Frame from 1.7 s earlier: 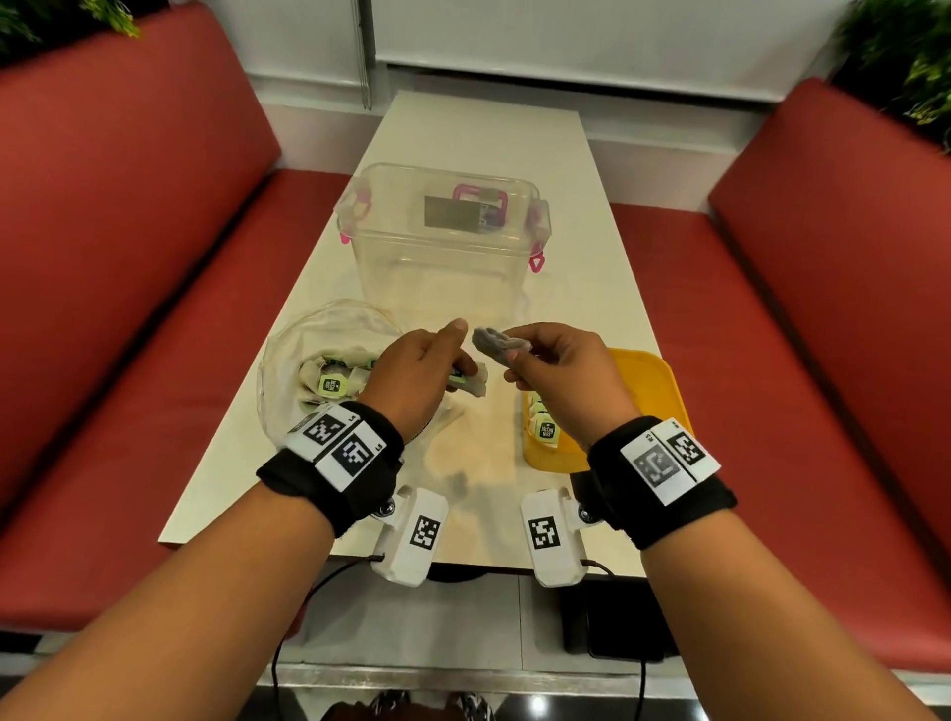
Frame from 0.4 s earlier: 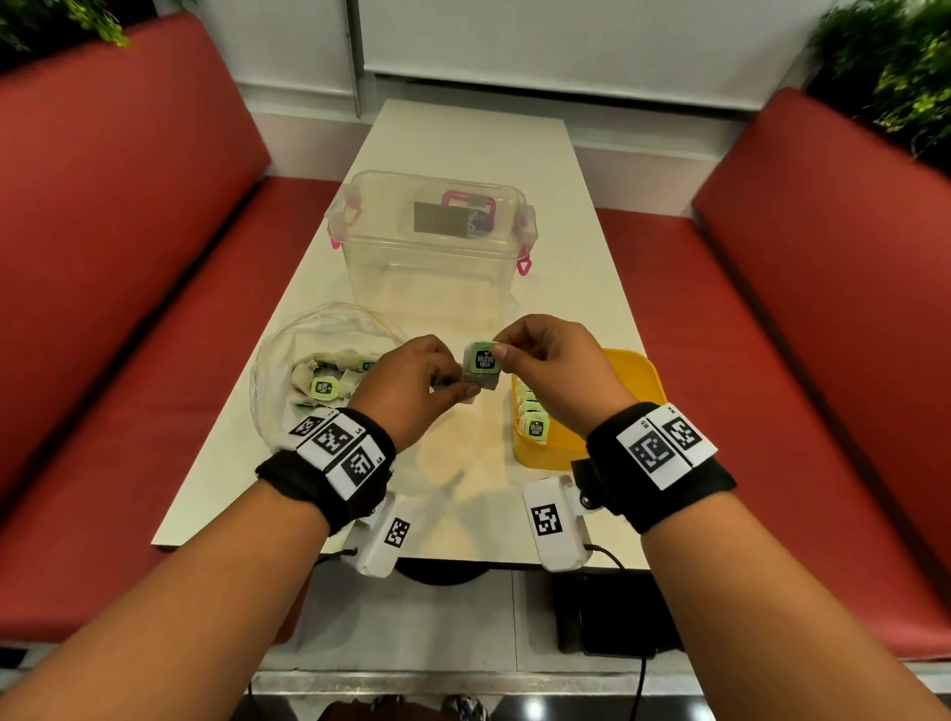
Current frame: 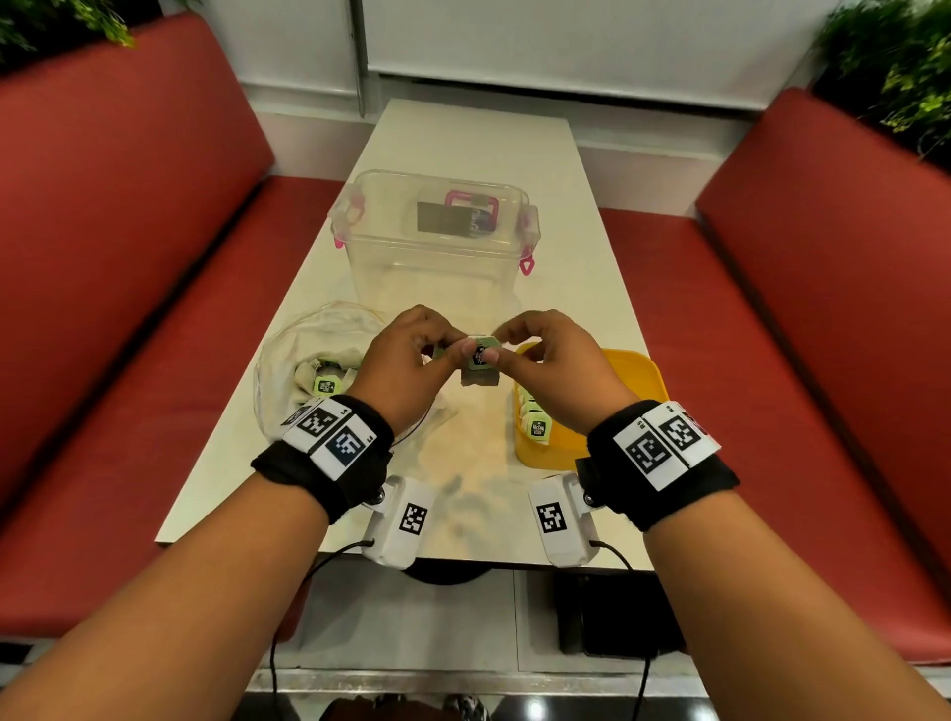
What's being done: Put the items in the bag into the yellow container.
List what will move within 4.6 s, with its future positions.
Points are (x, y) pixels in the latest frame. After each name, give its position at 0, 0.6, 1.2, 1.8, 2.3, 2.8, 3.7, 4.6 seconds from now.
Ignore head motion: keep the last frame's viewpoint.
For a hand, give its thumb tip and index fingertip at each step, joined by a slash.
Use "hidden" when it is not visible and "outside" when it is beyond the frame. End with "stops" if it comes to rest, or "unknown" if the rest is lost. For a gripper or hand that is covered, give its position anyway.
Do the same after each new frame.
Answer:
green-tagged tea bag: (480, 360) (486, 364) (535, 370) (542, 436) stops
green-tagged tea bag: hidden hidden (484, 384) (487, 397) (496, 401) (508, 383) (515, 379) (503, 364)
left hand: (471, 342)/(469, 350) (484, 390)/(470, 395) (490, 389)/(495, 383) (494, 400)/(503, 392) (500, 412)/(497, 354) (504, 401)/(499, 381) (522, 409)/(514, 393) (497, 359)/(494, 365)
right hand: (486, 346)/(496, 349) (501, 347)/(506, 359) (546, 352)/(545, 354) (544, 430)/(544, 433) (532, 387)/(538, 394) (524, 382)/(527, 381) (533, 362)/(531, 369) (512, 379)/(522, 379)

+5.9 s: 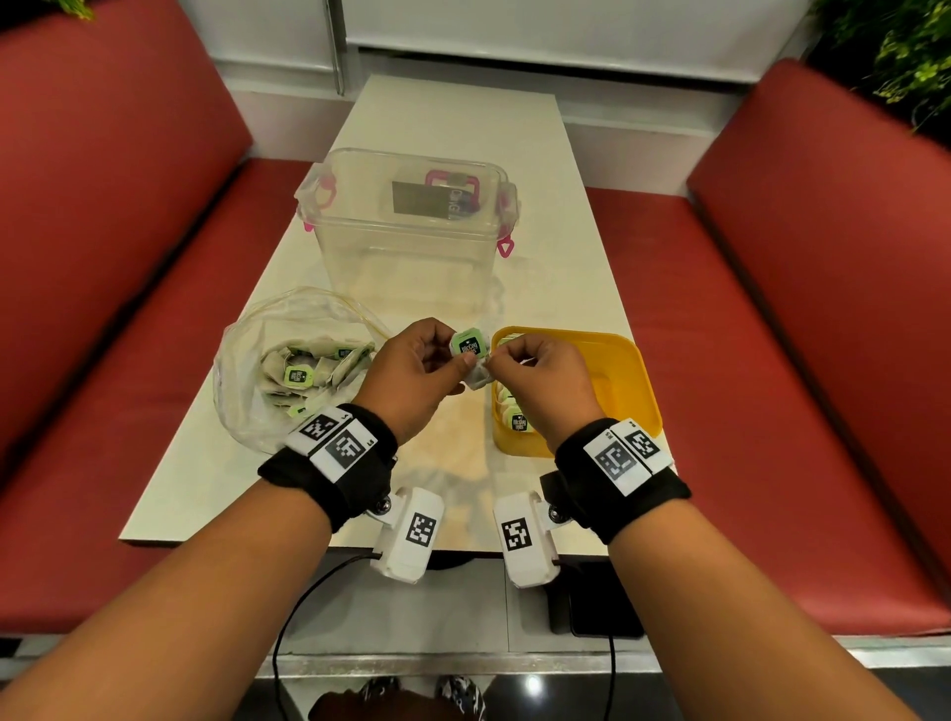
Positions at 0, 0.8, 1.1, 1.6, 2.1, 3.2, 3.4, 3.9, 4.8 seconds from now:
green-tagged tea bag: (471, 354) (472, 361) (474, 375) (468, 379) (466, 389) (482, 371) (484, 364) (483, 367) (524, 366)
left hand: (468, 357)/(460, 354) (477, 361)/(467, 356) (476, 376)/(468, 375) (469, 383)/(461, 384) (467, 392)/(462, 393) (482, 396)/(474, 382) (490, 389)/(486, 374) (488, 397)/(488, 385) (513, 382)/(511, 367)
right hand: (493, 358)/(489, 368) (490, 359)/(494, 368) (499, 364)/(505, 349) (492, 368)/(497, 346) (485, 372)/(492, 354) (491, 351)/(491, 354) (494, 347)/(498, 350) (498, 351)/(498, 353) (524, 360)/(530, 362)

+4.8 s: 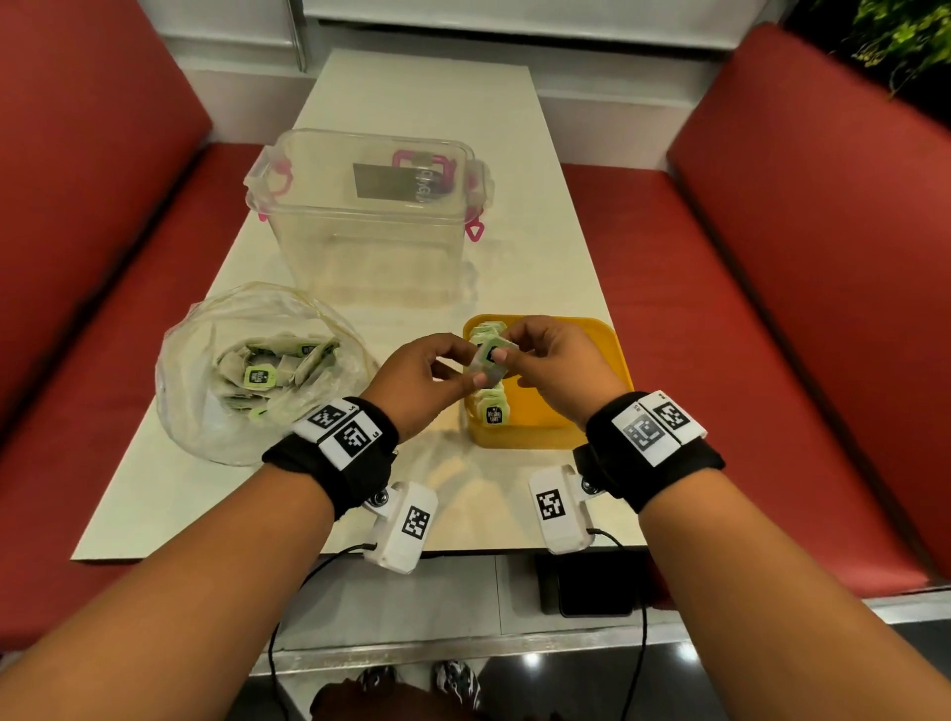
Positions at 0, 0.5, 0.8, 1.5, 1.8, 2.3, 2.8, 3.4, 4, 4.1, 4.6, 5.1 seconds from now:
green-tagged tea bag: (492, 358) (498, 409) (503, 411) (487, 407) (493, 413) stops
clear plastic bag of tea bags: (264, 373) (264, 373) (264, 373) (264, 373) (264, 373) (264, 373) (264, 373) (264, 373) (265, 375) (276, 376) (295, 377) (281, 378)
left hand: (483, 374)/(481, 358) (463, 380)/(454, 378) (464, 382)/(463, 388) (466, 383)/(465, 387) (467, 384)/(462, 380) (466, 384)/(463, 381) (472, 372)/(456, 369) (281, 333)/(271, 342) (192, 383)/(194, 322) (206, 389)/(210, 321) (210, 407)/(233, 344) (216, 402)/(234, 343)
right hand: (494, 351)/(500, 353) (494, 418)/(498, 410) (503, 415)/(500, 414) (490, 416)/(500, 393) (477, 369)/(501, 360) (502, 343)/(499, 360) (500, 337)/(496, 352) (335, 316)/(329, 320) (316, 385)/(328, 403) (313, 378)/(316, 389) (299, 384)/(294, 353) (293, 370)/(297, 364)

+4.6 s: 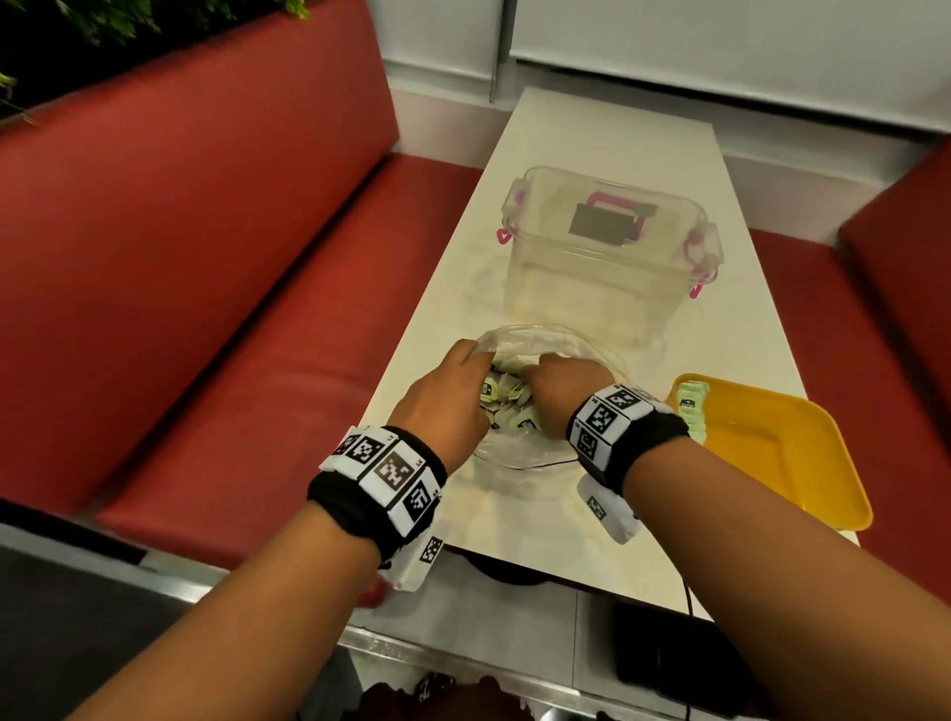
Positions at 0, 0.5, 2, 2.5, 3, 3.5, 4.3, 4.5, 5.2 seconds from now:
green-tagged tea bag: hidden hidden (791, 419) (784, 452) (784, 440) (780, 433) (761, 461) (732, 475) (722, 478)
green-tagged tea bag: hidden hidden (688, 410) (709, 442) (707, 448) (702, 438) (681, 424) (680, 422) (669, 432)
left hand: (470, 408)/(495, 356) (475, 405)/(496, 355) (669, 382)/(700, 373) (749, 467)/(732, 427) (739, 458)/(721, 462) (741, 445)/(714, 418) (699, 430)/(688, 399) (693, 428)/(683, 401) (692, 456)/(665, 409)
right hand: (525, 402)/(516, 371) (526, 388)/(523, 382) (764, 390)/(753, 390) (748, 414)/(747, 420) (762, 404)/(752, 408) (754, 411)/(768, 412) (729, 449)/(742, 452) (703, 473)/(712, 475) (697, 475)/(707, 479)

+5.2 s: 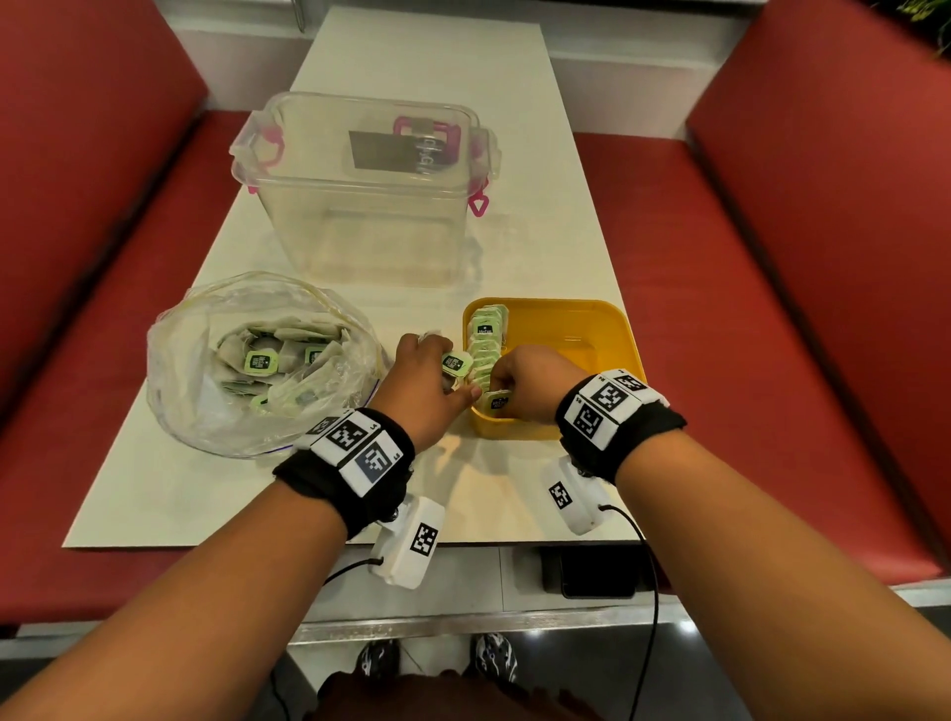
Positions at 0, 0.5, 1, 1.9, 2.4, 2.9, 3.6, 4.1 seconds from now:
green-tagged tea bag: (455, 364) (454, 364) (461, 352) (498, 346) (489, 355) (527, 325) (523, 331) (527, 335)
green-tagged tea bag: hidden hidden hidden (434, 360) hidden hidden hidden (457, 324)
left hand: (477, 384)/(451, 341) (477, 383)/(450, 337) (442, 335)/(460, 324) (454, 341)/(457, 339) (487, 352)/(485, 355) (480, 344)/(458, 367) (478, 359)/(458, 378) (450, 335)/(463, 275)
right hand: (493, 401)/(504, 402) (488, 406)/(509, 365) (490, 343)/(506, 356) (491, 320)/(491, 316) (485, 333)/(491, 331) (545, 305)/(540, 308) (535, 308)/(538, 303) (498, 291)/(509, 293)

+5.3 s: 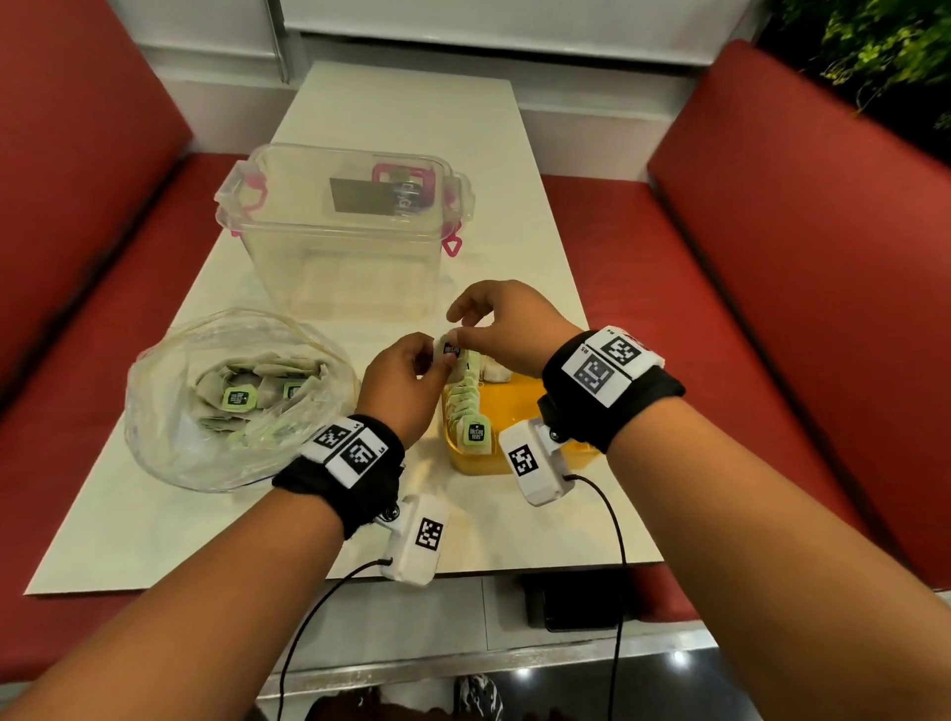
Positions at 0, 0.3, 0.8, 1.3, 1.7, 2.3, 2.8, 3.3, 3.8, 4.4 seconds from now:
clear plastic bag of tea bags: (241, 400) (241, 400) (241, 400) (241, 400) (241, 400) (241, 400) (241, 400) (258, 403) (273, 408) (274, 404)
green-tagged tea bag: (449, 348) (462, 361) (497, 364) stops
left hand: (448, 353)/(441, 367) (457, 350)/(451, 352) (449, 393)/(438, 375) (448, 395)/(438, 378) (450, 394)/(438, 379) (451, 392)/(435, 380) (344, 320)/(337, 317) (218, 428)/(196, 379) (236, 448)/(202, 370) (204, 389)/(204, 361)
right hand: (449, 332)/(452, 322) (462, 338)/(458, 339) (507, 346)/(506, 347) (503, 354)/(508, 350) (499, 361)/(507, 352) (501, 352)/(515, 343) (414, 325)/(434, 329) (278, 398)/(265, 395) (301, 424)/(299, 414) (280, 401)/(290, 391)

